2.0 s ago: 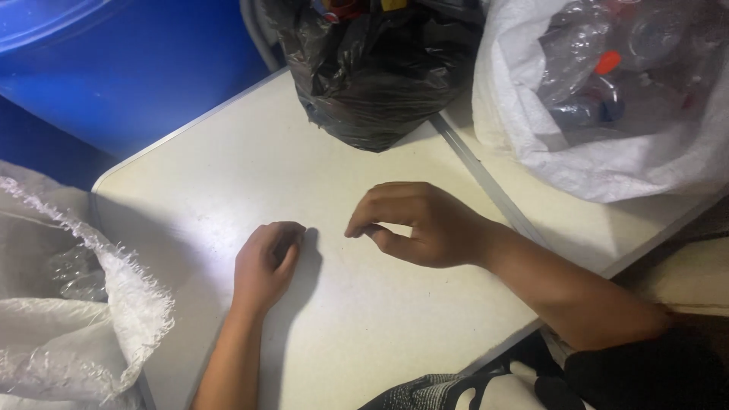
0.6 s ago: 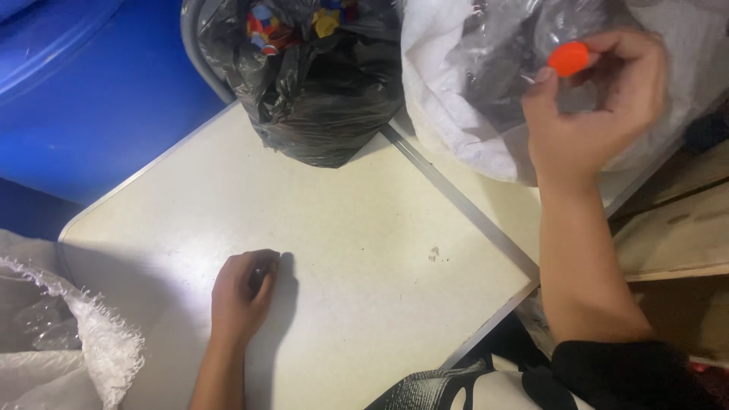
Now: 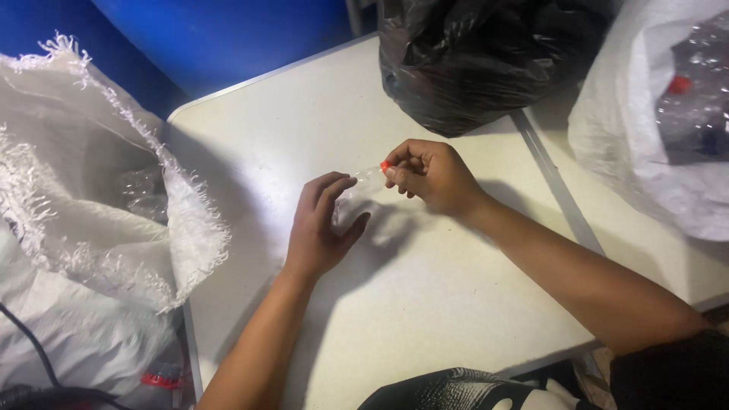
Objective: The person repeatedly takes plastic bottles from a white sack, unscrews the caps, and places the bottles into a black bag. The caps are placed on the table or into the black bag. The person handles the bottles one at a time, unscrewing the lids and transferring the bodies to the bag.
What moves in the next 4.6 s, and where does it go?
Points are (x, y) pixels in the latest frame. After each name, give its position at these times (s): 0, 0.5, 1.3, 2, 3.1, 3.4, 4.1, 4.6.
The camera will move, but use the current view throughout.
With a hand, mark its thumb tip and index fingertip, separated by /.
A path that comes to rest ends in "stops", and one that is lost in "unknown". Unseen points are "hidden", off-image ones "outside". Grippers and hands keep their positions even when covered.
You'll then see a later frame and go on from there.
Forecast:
orange-red bottle cap: (385, 166) (384, 179) (380, 181) (393, 184) (395, 187) (396, 184) hidden hidden
left hand: (365, 219)/(349, 177) (362, 217)/(351, 180) (349, 206)/(350, 193) (326, 195)/(317, 177) (344, 201)/(331, 197) (356, 212)/(340, 195) (348, 203)/(333, 177) (344, 192)/(333, 194)
right hand: (389, 173)/(387, 168) (386, 184)/(383, 184) (385, 188)/(374, 173) (395, 213)/(383, 161) (401, 202)/(395, 182) (399, 197)/(397, 181) (413, 90)/(414, 88) (357, 218)/(351, 176)

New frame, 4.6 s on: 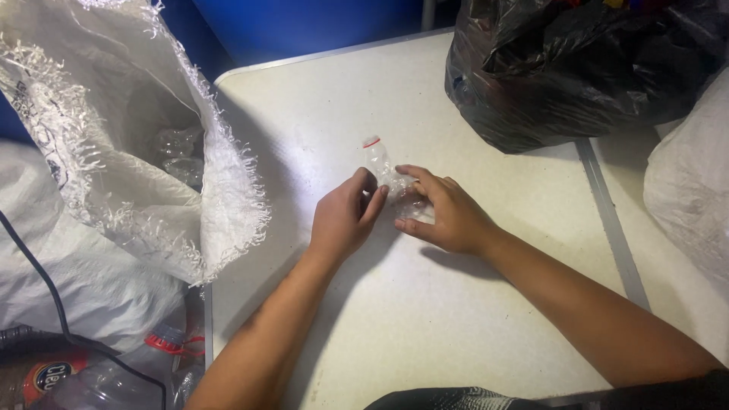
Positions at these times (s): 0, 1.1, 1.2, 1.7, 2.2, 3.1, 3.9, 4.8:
small crushed clear bottle with red neck ring: (392, 182) (190, 154) stops
left hand: (383, 192)/(371, 191) (384, 205)/(384, 194) (384, 206)/(384, 195) (383, 207)/(387, 197) (382, 209)/(386, 199) (384, 214)/(387, 203) (388, 211)/(394, 200) (389, 211)/(396, 201)
right hand: (397, 222)/(396, 176) (442, 182)/(434, 172) (458, 196)/(452, 190) (466, 195)/(460, 188) (467, 194)/(460, 190) (464, 200)/(458, 194) (502, 255)/(485, 229) (659, 203)/(686, 189)

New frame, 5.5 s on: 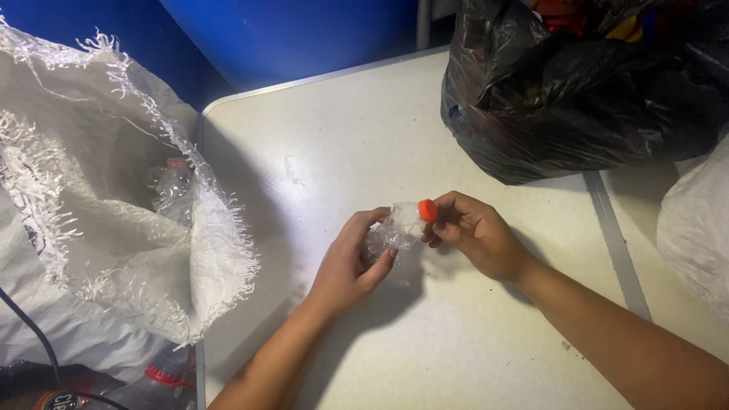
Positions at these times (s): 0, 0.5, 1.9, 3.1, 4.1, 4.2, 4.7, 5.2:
small crushed clear bottle with red neck ring: (393, 231) (394, 233) (380, 228) (371, 215) (375, 211) (374, 209) (392, 172) (227, 229)
left hand: (392, 252)/(387, 213) (392, 254)/(389, 213) (380, 244)/(379, 210) (378, 244)/(349, 190) (369, 239)/(355, 192) (364, 233)/(352, 192) (371, 238)/(373, 202) (393, 250)/(387, 232)
right hand: (435, 229)/(424, 223) (440, 220)/(438, 231) (436, 223)/(430, 202) (427, 249)/(447, 171) (467, 136)/(473, 127) (415, 210)/(417, 202) (389, 224)/(391, 187) (250, 276)/(257, 234)

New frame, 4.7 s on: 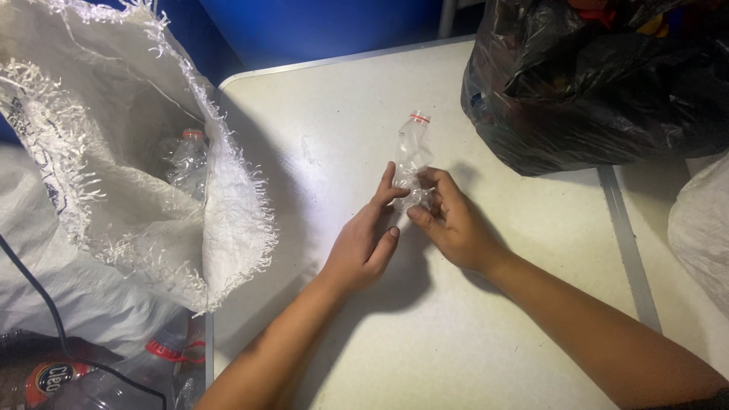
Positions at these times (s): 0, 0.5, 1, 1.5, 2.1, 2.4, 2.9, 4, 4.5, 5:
small crushed clear bottle with red neck ring: (411, 165) (245, 209) (211, 190) stops
larger clear bottle with blue neck ring: hidden hidden hidden hidden hidden hidden hidden outside (562, 157) (404, 182)
blue bottle cap: hidden hidden hidden hidden hidden hidden hidden hidden (573, 19) (400, 96)
left hand: (392, 227)/(397, 192) (410, 241)/(405, 224) (406, 244)/(410, 225) (410, 247)/(421, 220) (412, 242)/(429, 214) (413, 245)/(431, 215) (425, 262)/(446, 231) (422, 260)/(437, 246) (431, 266)/(448, 233) (390, 212)/(396, 184)
right hand: (410, 215)/(413, 178) (273, 256)/(280, 215) (320, 276)/(336, 263) (330, 287)/(346, 266) (328, 274)/(348, 255) (330, 278)/(348, 256) (370, 290)/(390, 284) outside (549, 280)/(561, 288) (425, 240)/(421, 222)

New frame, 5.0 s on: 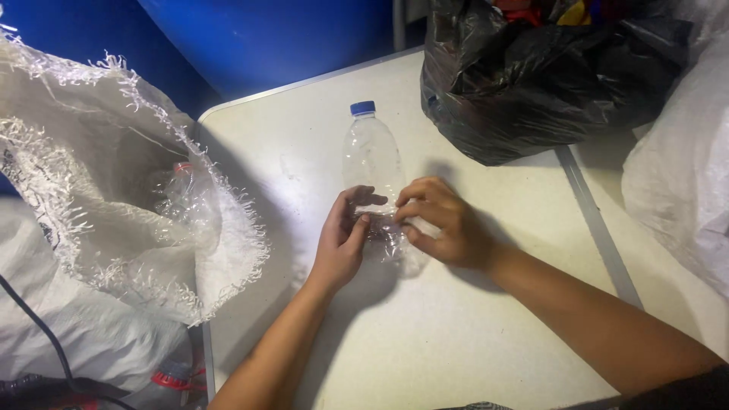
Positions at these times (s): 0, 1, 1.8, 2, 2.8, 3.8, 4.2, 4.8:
larger clear bottle with blue neck ring: (377, 188) (377, 217) (393, 249) (391, 259) (374, 279) (364, 211) stops
blue bottle cap: (362, 108) (356, 140) (410, 173) (425, 189) (429, 203) (422, 197) (422, 197) (496, 36)
left hand: (368, 217)/(371, 191) (370, 218)/(377, 213) (393, 236)/(393, 225) (399, 248)/(401, 236) (381, 253)/(396, 252) (355, 216)/(322, 177) (345, 207)/(323, 185) (349, 208)/(322, 185)
right hand: (401, 240)/(394, 223) (406, 236)/(406, 233) (426, 206)/(413, 190) (434, 188)/(427, 198) (435, 204)/(423, 204) (426, 217)/(418, 178) (426, 219)/(419, 179) (501, 76)/(502, 45)

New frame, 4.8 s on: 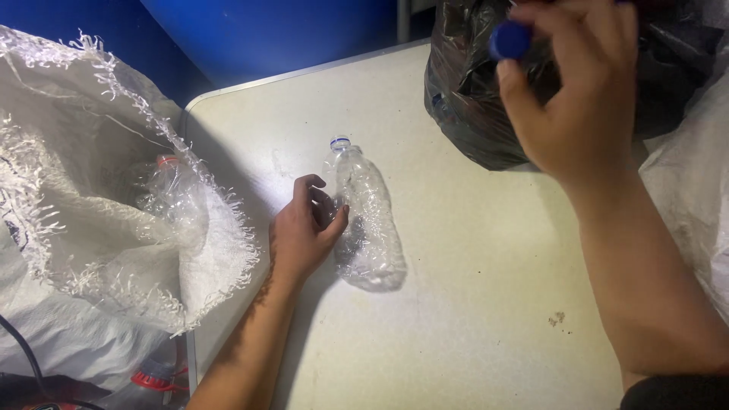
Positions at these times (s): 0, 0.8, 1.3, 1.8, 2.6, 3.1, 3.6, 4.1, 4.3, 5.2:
larger clear bottle with blue neck ring: (362, 214) (329, 201) (204, 216) (131, 186) stops
stained crushed bottle with white cap: hidden hidden hidden hidden hidden hidden outside (590, 125) (367, 179) (354, 174)
left hand: (346, 210)/(319, 185) (320, 196)/(303, 197) (300, 206)/(310, 192) (338, 212)/(336, 190) (352, 205)/(351, 198) (354, 207)/(354, 200) (357, 207)/(357, 200) (358, 206)/(360, 200) (345, 203)/(364, 194) (365, 218)/(352, 182)
right hand: (513, 82)/(517, 49) (354, 245)/(363, 212) (273, 229)/(269, 192) (263, 229)/(255, 214) (563, 259)/(563, 241) outside outside (551, 235)/(603, 232) (402, 243)/(390, 223) (387, 238)/(378, 206)

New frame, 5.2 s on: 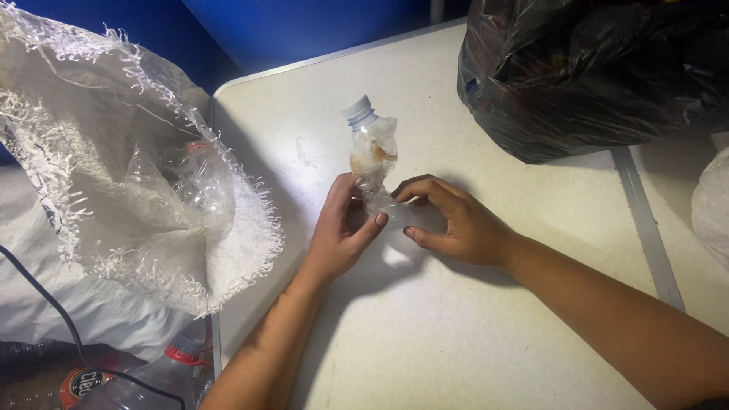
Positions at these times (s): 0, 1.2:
stained crushed bottle with white cap: (375, 169) (401, 189)
right hand: (408, 236)/(400, 203) (453, 152)/(450, 158)

